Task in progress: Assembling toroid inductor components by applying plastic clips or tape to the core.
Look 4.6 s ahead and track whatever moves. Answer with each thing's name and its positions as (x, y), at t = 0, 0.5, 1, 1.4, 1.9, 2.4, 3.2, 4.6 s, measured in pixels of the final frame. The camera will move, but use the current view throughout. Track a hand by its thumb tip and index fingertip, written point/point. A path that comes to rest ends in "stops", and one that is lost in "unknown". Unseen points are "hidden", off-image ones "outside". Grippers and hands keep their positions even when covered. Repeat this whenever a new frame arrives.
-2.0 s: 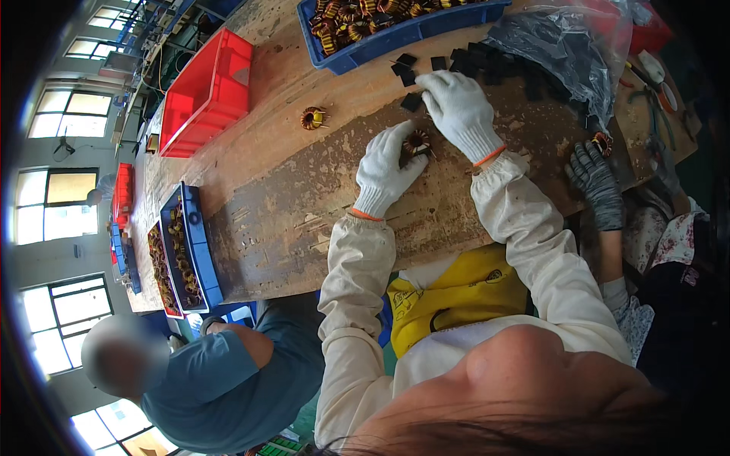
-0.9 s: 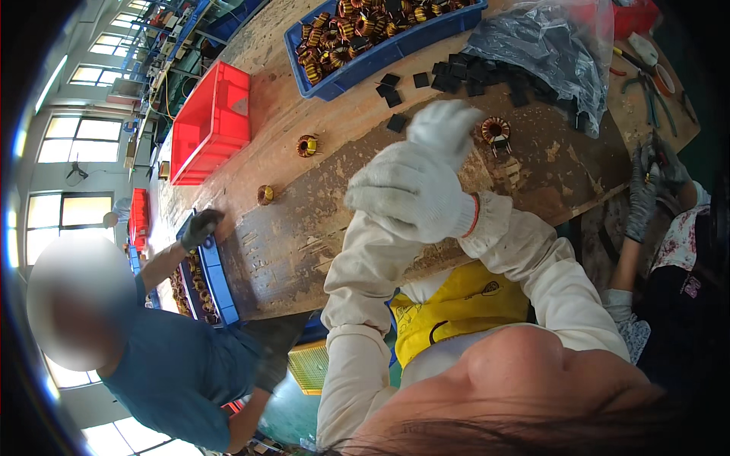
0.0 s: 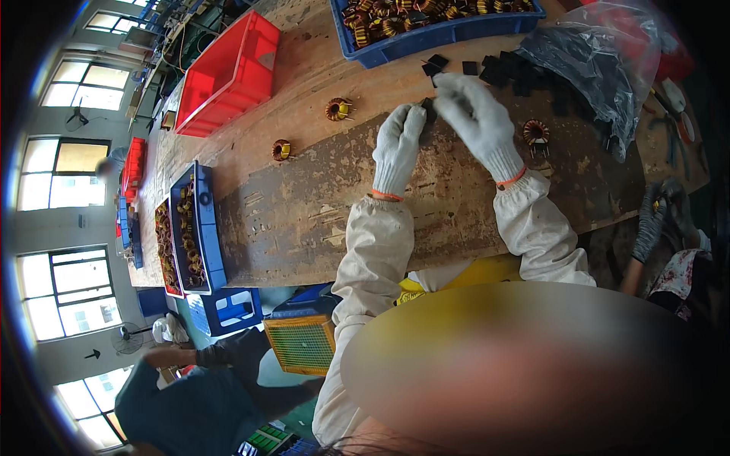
copper-wound toroid with yellow tape: (338, 109) (338, 109) (338, 109) (338, 109) (339, 107) (335, 112) (402, 131) (389, 134)
black square plastic clip: (427, 108) (442, 117) (431, 123) (422, 130) (430, 118) (421, 128) (443, 105) (431, 118)
left hand: (419, 110)/(426, 116) (429, 122)/(438, 125) (418, 120)/(422, 127) (415, 117)/(416, 121) (344, 108)/(333, 97) (348, 118)/(333, 107) (407, 127)/(404, 118) (409, 137)/(395, 124)
right hand: (439, 103)/(444, 89) (454, 95)/(445, 97) (442, 109)/(436, 96) (427, 138)/(413, 114) (426, 129)/(426, 97) (418, 138)/(416, 110) (451, 102)/(437, 91) (441, 120)/(425, 104)

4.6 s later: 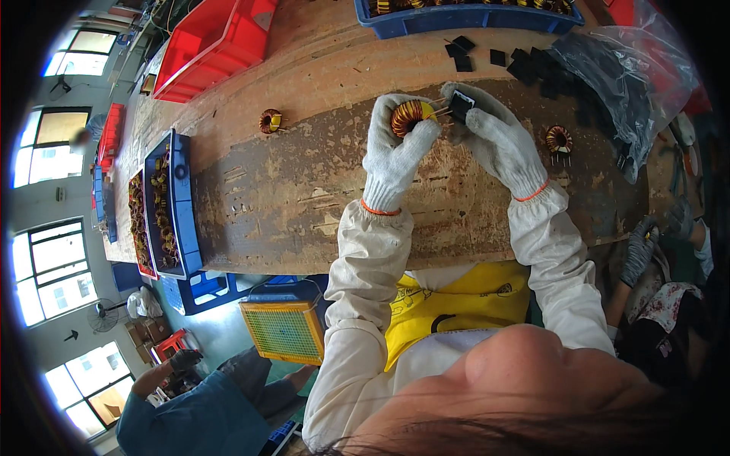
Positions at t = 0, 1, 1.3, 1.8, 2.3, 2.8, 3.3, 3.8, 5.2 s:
copper-wound toroid with yellow tape: (412, 117) (420, 118) (423, 119) (425, 122) (420, 126) (416, 126) (414, 126) (417, 125) (417, 131)
black square plastic clip: (461, 106) (461, 104) (460, 105) (461, 106) (452, 114) stops
left hand: (433, 123)/(417, 106) (440, 125)/(418, 101) (442, 127)/(421, 100) (446, 128)/(425, 105) (446, 133)/(432, 108) (442, 122)/(440, 109) (446, 123)/(430, 110) (448, 124)/(431, 109) (451, 129)/(429, 109)
right hand: (473, 111)/(453, 89) (469, 114)/(455, 88) (467, 115)/(455, 88) (466, 118)/(456, 88) (461, 126)/(449, 96) (458, 125)/(446, 96) (456, 125)/(445, 96) (457, 125)/(446, 98) (459, 130)/(446, 101)

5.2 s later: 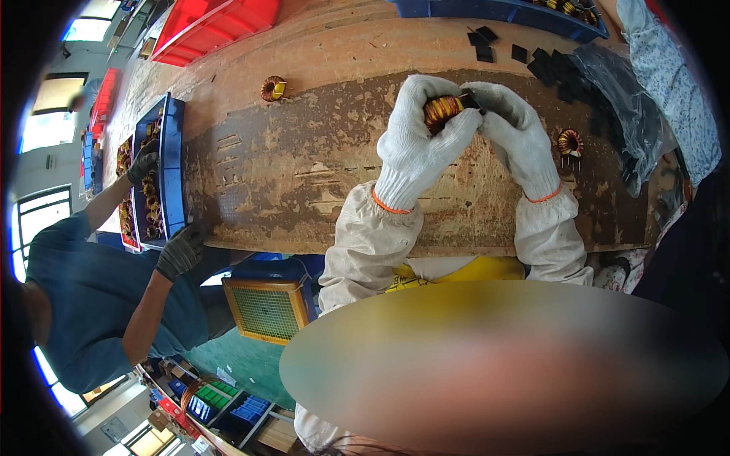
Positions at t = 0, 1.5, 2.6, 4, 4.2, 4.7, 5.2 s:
copper-wound toroid with yellow tape: (444, 111) (450, 111) (445, 97) (448, 119) (449, 119) (445, 106) (564, 135)
black square plastic clip: (470, 100) (480, 93) (463, 91) (452, 128) (453, 127) (453, 103) (565, 143)
left hand: (471, 115)/(450, 92) (479, 108)/(447, 87) (442, 96)/(445, 75) (449, 135)/(435, 88) (449, 136)/(438, 89) (449, 116)/(448, 90) (558, 142)/(563, 117)
right hand: (478, 118)/(468, 86) (494, 107)/(486, 83) (467, 111)/(476, 81) (466, 119)/(456, 94) (464, 122)/(454, 97) (484, 97)/(491, 75) (518, 129)/(531, 115)

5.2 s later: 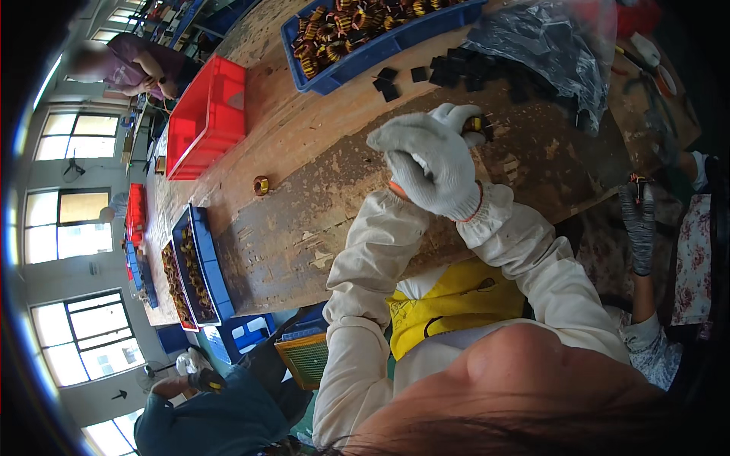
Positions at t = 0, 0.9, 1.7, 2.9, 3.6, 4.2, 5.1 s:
copper-wound toroid with yellow tape: (477, 125) (506, 150) stops
black square plastic clip: (390, 93) (390, 93) (395, 89) (380, 134) (389, 144) (384, 148) (373, 158)
left hand: (481, 133)/(474, 107) (400, 101)/(391, 94) (396, 94)/(387, 89) (374, 141)/(376, 127) (387, 139)/(389, 140) (379, 135)/(378, 137) (278, 177)/(261, 176)
right hand: (388, 157)/(378, 145) (375, 161)/(364, 153) (369, 172)/(356, 164) (388, 128)/(380, 123) (393, 128)/(388, 126) (388, 153)/(380, 130) (378, 167)/(373, 144)

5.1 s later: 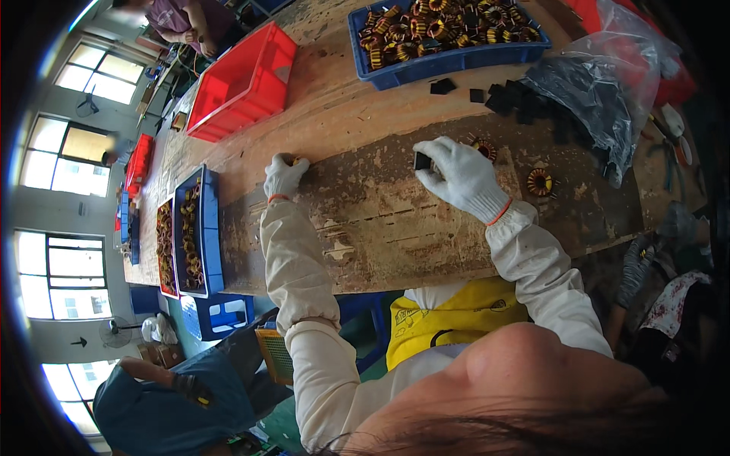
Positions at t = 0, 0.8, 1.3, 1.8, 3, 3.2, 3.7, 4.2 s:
copper-wound toroid with yellow tape: (287, 162) (406, 147) (413, 144) (405, 148) (402, 152) (414, 153) (402, 144) (406, 143)
black square plastic clip: (423, 161) (442, 137) (455, 127) (462, 123) (454, 138) (433, 155) (429, 155) (463, 123)
left hand: (306, 161)/(287, 155) (367, 129)/(417, 138) (419, 145)/(414, 131) (398, 141)/(415, 134) (385, 136)/(415, 144) (393, 135)/(411, 130) (403, 139)/(394, 128) (417, 142)/(402, 127)
right hand: (422, 171)/(423, 148) (441, 142)/(436, 132) (457, 131)/(447, 121) (469, 126)/(451, 115) (465, 147)/(447, 129) (438, 163)/(425, 146) (435, 162)/(423, 143) (457, 132)/(442, 124)

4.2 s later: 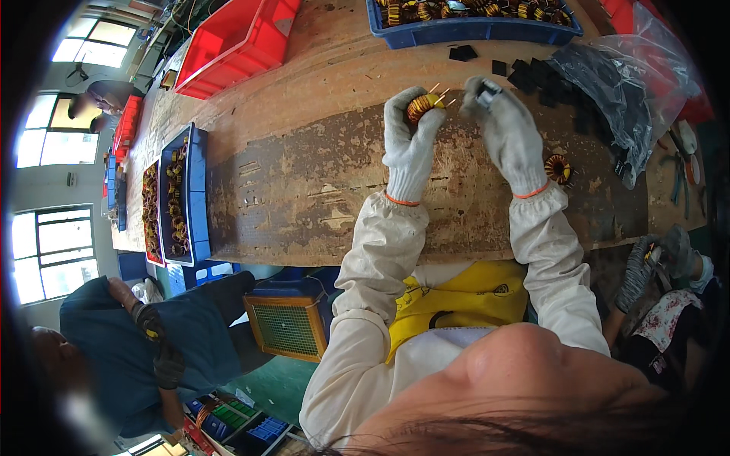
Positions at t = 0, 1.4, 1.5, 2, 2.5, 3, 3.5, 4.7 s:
copper-wound toroid with yellow tape: (424, 108) (423, 112) (422, 112) (421, 112) (433, 116) (435, 117) (437, 124) (430, 126)
black square plastic clip: (488, 95) (464, 102) (463, 102) (464, 102) (460, 103) (460, 105) (457, 110) (451, 110)
left hand: (434, 109)/(418, 90) (435, 114)/(426, 93) (434, 114)/(425, 93) (434, 114)/(424, 93) (444, 117)/(428, 95) (448, 119)/(428, 97) (456, 125)/(440, 105) (454, 125)/(439, 107)
right hand: (480, 103)/(464, 93) (475, 104)/(454, 92) (474, 105)/(453, 92) (474, 105)/(453, 92) (476, 105)/(455, 92) (476, 108)/(456, 93) (466, 115)/(454, 98) (460, 122)/(451, 98)

